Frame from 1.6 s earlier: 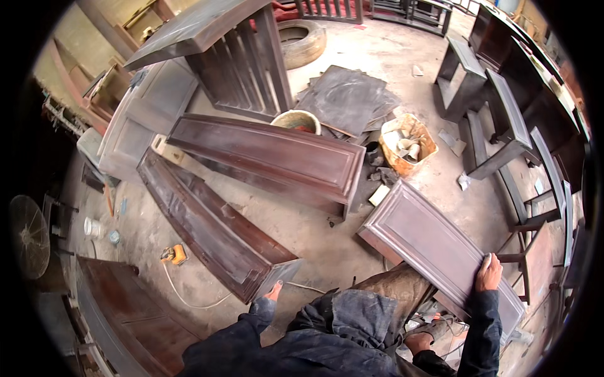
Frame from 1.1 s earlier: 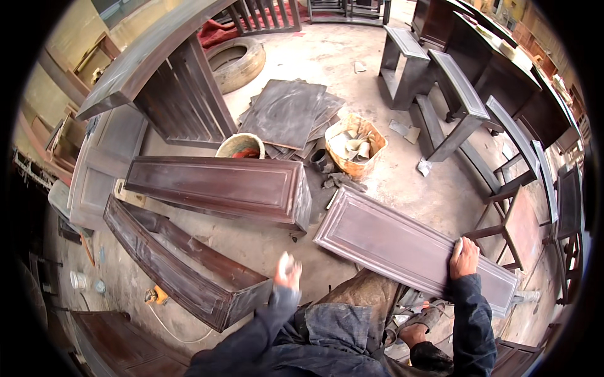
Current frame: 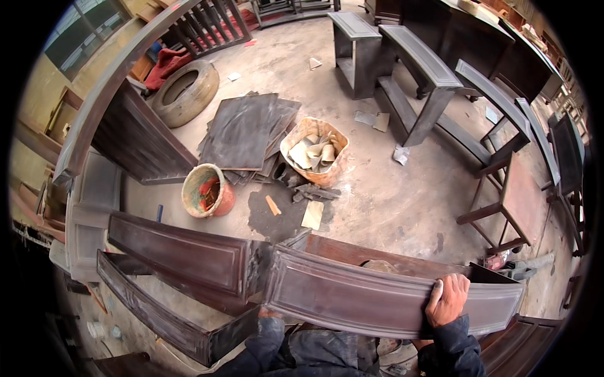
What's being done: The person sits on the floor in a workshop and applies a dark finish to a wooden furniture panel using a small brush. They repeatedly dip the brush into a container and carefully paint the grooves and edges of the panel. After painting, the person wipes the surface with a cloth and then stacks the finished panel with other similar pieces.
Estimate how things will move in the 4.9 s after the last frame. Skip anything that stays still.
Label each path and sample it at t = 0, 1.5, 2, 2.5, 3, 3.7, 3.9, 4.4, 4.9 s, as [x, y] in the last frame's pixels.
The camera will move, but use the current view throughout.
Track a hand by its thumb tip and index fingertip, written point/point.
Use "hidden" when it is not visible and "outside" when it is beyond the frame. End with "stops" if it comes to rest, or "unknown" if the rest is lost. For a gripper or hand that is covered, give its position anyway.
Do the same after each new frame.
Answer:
dusty mauve wooden drawer: [387, 297] [408, 229] [410, 257] [406, 284] [404, 283] [441, 218] [418, 230] [411, 240] [407, 237]
reddish-brown wooden drawer: [181, 256] [157, 258] [176, 262] [181, 258] [183, 253] [188, 256] [187, 253] [183, 247] [182, 249]
left hand: [276, 308]/[273, 298] [209, 233]/[203, 221] [245, 251]/[238, 253] [237, 260]/[232, 263] [240, 239]/[237, 242] [245, 229]/[240, 235] [246, 230]/[240, 236] [253, 240]/[251, 238] [324, 304]/[321, 304]
right hand: [441, 284]/[442, 283] [454, 237]/[454, 237] [456, 250]/[456, 251] [453, 256]/[453, 261] [399, 243]/[413, 252] [458, 195]/[465, 208] [434, 201]/[446, 219] [448, 239]/[458, 220] [453, 244]/[462, 225]

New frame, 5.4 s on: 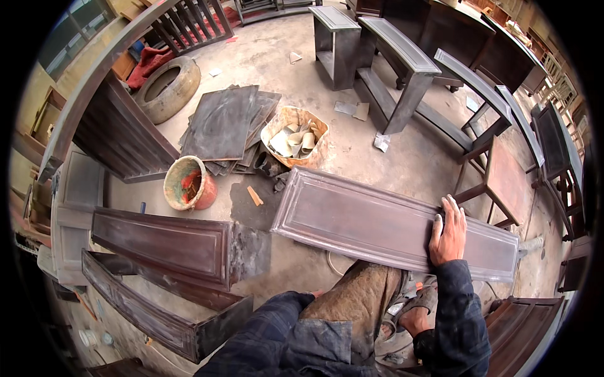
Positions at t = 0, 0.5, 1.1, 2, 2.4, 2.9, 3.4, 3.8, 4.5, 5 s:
small paintbrush: hidden [292, 267] [273, 282] [332, 197] [269, 143] [271, 159] [267, 152] [267, 125] [426, 237] [393, 230]
left hand: [319, 301]/[317, 302] [306, 283]/[303, 282] [252, 285]/[251, 282] [184, 227]/[175, 202] [183, 234]/[179, 212] [179, 236]/[172, 212] [177, 233]/[173, 207] [179, 229]/[174, 205] [225, 211]/[224, 186] [288, 189]/[285, 189]
right hand: [439, 222]/[446, 202] [428, 223]/[430, 208] [341, 210]/[344, 193] [343, 190]/[340, 197] [269, 126]/[275, 133] [262, 159]/[265, 159] [259, 151]/[264, 149] [261, 116]/[269, 125] [449, 247]/[436, 241] [401, 232]/[392, 223]

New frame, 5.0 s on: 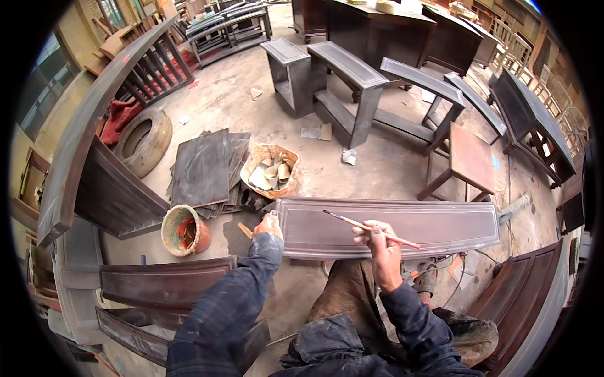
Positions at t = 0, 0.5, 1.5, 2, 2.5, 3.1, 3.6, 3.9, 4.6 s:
dusty mauve wooden drawer: [389, 228] [385, 232] [388, 234] [388, 232] [388, 230] [385, 230] [386, 230] [387, 228] [359, 233]
small paintbrush: [371, 229] [325, 225] [330, 223] [354, 223] [349, 221] [325, 215] [337, 216] [339, 212] [305, 185]
left hand: [274, 216]/[272, 216] [275, 216]/[273, 218] [270, 215]/[267, 215] [269, 216]/[266, 216] [275, 217]/[271, 217] [276, 216]/[273, 219] [275, 216]/[273, 219] [275, 217]/[273, 219] [269, 211]/[261, 201]
right hand: [375, 229]/[367, 224] [316, 223]/[316, 217] [320, 222]/[322, 216] [345, 222]/[347, 216] [342, 217]/[340, 217] [318, 215]/[318, 211] [328, 215]/[329, 212] [328, 211]/[329, 209] [321, 177]/[318, 181]

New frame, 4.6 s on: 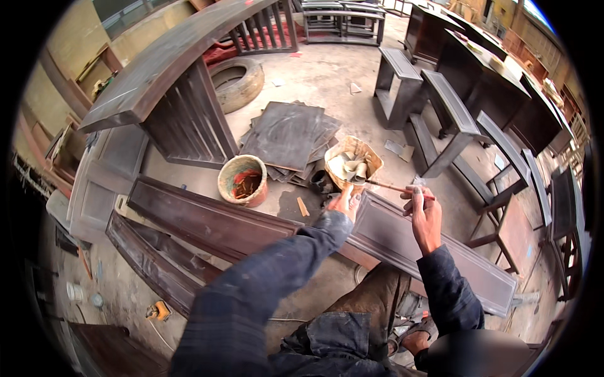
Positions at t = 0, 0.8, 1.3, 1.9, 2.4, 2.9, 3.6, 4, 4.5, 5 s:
dusty mauve wooden drawer: [420, 250] [367, 216] stops
small paintbrush: [398, 189] [322, 166] [323, 169] [341, 155] [344, 162] [344, 161] [323, 166] [325, 166] [336, 155] [338, 162]
left hand: [349, 198]/[345, 186] [239, 218]/[237, 201] [238, 218]/[237, 200] [236, 214]/[236, 199] [238, 212]/[237, 199] [237, 212]/[237, 199] [237, 219]/[236, 201] [238, 217]/[236, 201] [237, 215]/[235, 199] [238, 212]/[237, 196]
right hand: [415, 189]/[409, 191] [316, 167]/[321, 167] [317, 172]/[322, 174] [346, 142]/[352, 147] [340, 170]/[346, 169] [335, 168]/[340, 168] [316, 171]/[321, 171] [319, 171]/[323, 172] [328, 159]/[334, 160] [337, 161]/[341, 161]

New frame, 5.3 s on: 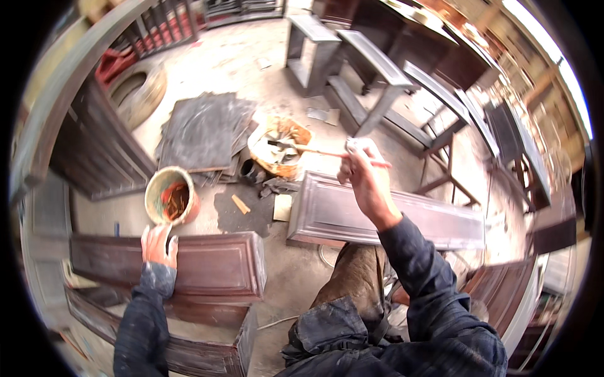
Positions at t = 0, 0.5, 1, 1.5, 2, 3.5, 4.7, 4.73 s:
dusty mauve wooden drawer: [392, 215] [392, 215] [382, 221] [384, 223] [387, 223] [384, 222] stops
small paintbrush: [330, 153] [397, 225] [362, 213] [352, 208] [351, 209] [374, 212] [440, 221] [442, 221]
left hand: [173, 241]/[168, 226] [226, 203]/[226, 184] [288, 194]/[284, 193] [289, 195]/[285, 193] [281, 194]/[278, 189] [285, 193]/[281, 191] [269, 190]/[264, 187] [268, 190]/[264, 188]
right hand: [353, 152]/[351, 151] [398, 222]/[397, 222] [356, 210]/[357, 202] [341, 203]/[342, 196] [344, 204]/[345, 195] [367, 208]/[369, 204] [435, 217]/[437, 214] [437, 217]/[438, 215]

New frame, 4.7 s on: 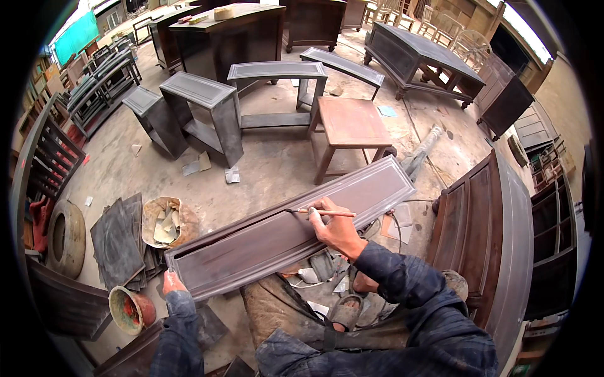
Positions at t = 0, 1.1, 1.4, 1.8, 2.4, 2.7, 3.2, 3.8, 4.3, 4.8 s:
dusty mauve wooden drawer: [291, 232] [291, 233] [296, 231] [297, 230] [297, 228] [295, 231] [298, 229] [291, 236] [285, 236] [278, 237]
small paintbrush: [322, 212] [398, 173] [409, 165] [416, 159] [408, 155] [402, 156] [408, 149] [341, 174] [253, 202] [205, 216]
left hand: [172, 271]/[171, 269] [171, 269]/[168, 267] [171, 267]/[169, 265] [171, 263]/[169, 261] [172, 260]/[169, 258] [172, 262]/[169, 259] [169, 266]/[167, 264] [173, 273]/[170, 270] [180, 270]/[178, 268] [185, 267]/[184, 267]
right hand: [312, 213]/[313, 208] [391, 172]/[392, 172] [402, 164]/[404, 164] [409, 158]/[411, 158] [402, 156]/[405, 154] [396, 158]/[398, 157] [401, 151]/[406, 153] [333, 177]/[335, 178] [245, 207]/[250, 209] [199, 226]/[205, 224]

